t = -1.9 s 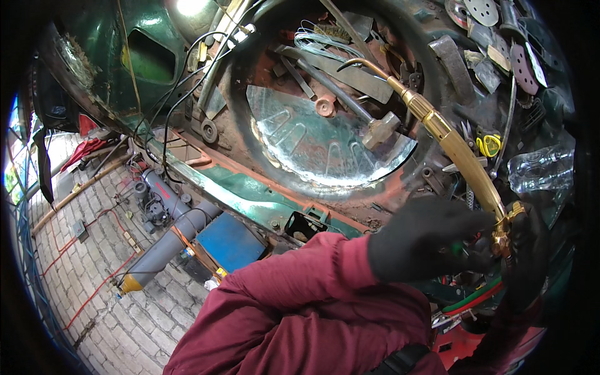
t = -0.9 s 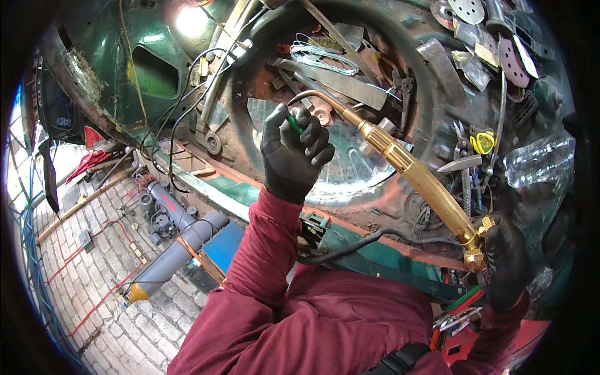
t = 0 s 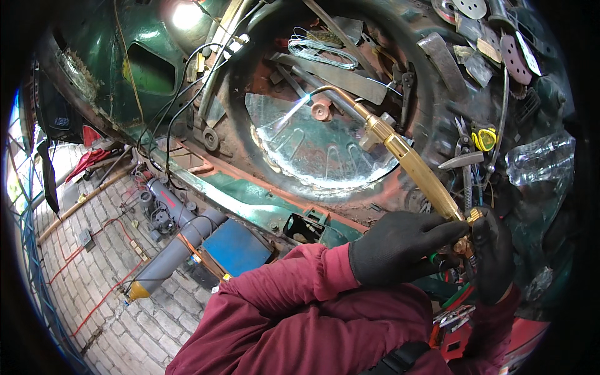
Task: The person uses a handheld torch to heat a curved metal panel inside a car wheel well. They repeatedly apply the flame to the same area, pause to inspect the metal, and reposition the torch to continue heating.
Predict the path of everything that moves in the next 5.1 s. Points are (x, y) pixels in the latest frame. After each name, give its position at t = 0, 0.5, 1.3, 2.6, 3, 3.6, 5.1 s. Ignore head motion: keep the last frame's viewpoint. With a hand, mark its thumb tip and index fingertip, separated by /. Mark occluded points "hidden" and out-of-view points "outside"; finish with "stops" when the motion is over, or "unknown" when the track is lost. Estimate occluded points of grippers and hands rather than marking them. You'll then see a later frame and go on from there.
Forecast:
brass gas torch: (414, 164) (430, 154) (510, 138) (516, 120) (426, 63) (366, 114) (506, 218)
green lighter: (435, 259) (413, 158) (366, 60) stops
coil of silver filler wire: (322, 53) (322, 53) (326, 53) (232, 138) (253, 182) (253, 168) outside
left hand: (442, 266)/(466, 222) (396, 216)/(402, 190) (318, 60)/(327, 53) (241, 135)/(251, 126) (258, 189)/(250, 182) (249, 183)/(257, 159) unknown
right hand: (482, 222)/(468, 215) (492, 220)/(475, 217) (523, 244)/(512, 224) (545, 212)/(536, 204) (517, 106)/(515, 108) (414, 121)/(418, 127) (527, 281)/(509, 261)

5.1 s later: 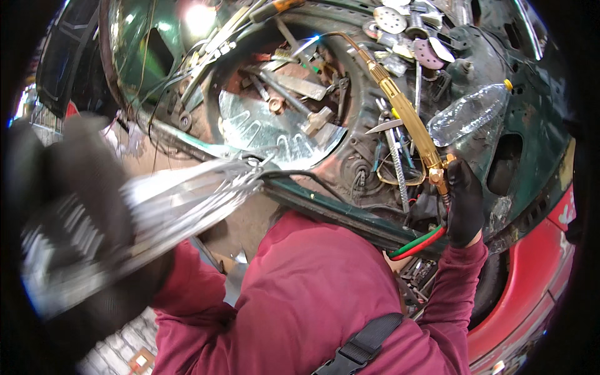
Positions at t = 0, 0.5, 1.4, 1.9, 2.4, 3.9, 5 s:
brass gas torch: (405, 112) (454, 111) (411, 136) (415, 133) (423, 135) (445, 139) (452, 126)
coil of silver filler wire: (159, 211) (311, 98) (345, 113) stops
yellow-framed safety glasses: (398, 171) (398, 171) (398, 171) (398, 171) (398, 171) (398, 171) (386, 168)
pointed hammer with rebar handle: (393, 148) (393, 148) (393, 148) (393, 148) (393, 148) (363, 143) (360, 136)
left hand: (40, 230)/(47, 145) (320, 111)/(312, 108) unknown
right hand: (458, 157)/(436, 164) (480, 182)/(463, 185) (445, 195)/(434, 188) (446, 193)/(435, 186) (451, 191)/(440, 186) (469, 208)/(459, 202) (482, 209)/(462, 203)

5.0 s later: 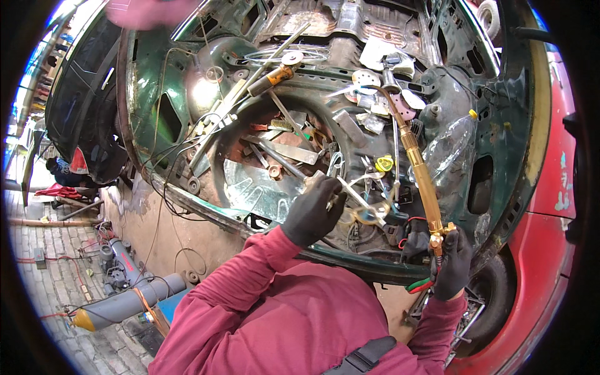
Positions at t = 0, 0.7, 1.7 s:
brass gas torch: (420, 171) (369, 190) (371, 197)
yellow-framed safety glasses: (368, 215) (321, 201) (270, 283)
left hand: (344, 199)/(340, 185) (312, 216)/(299, 205) (243, 271)/(233, 255)
right hand: (455, 230)/(440, 231) (415, 243)/(399, 241) (427, 247)/(413, 248)

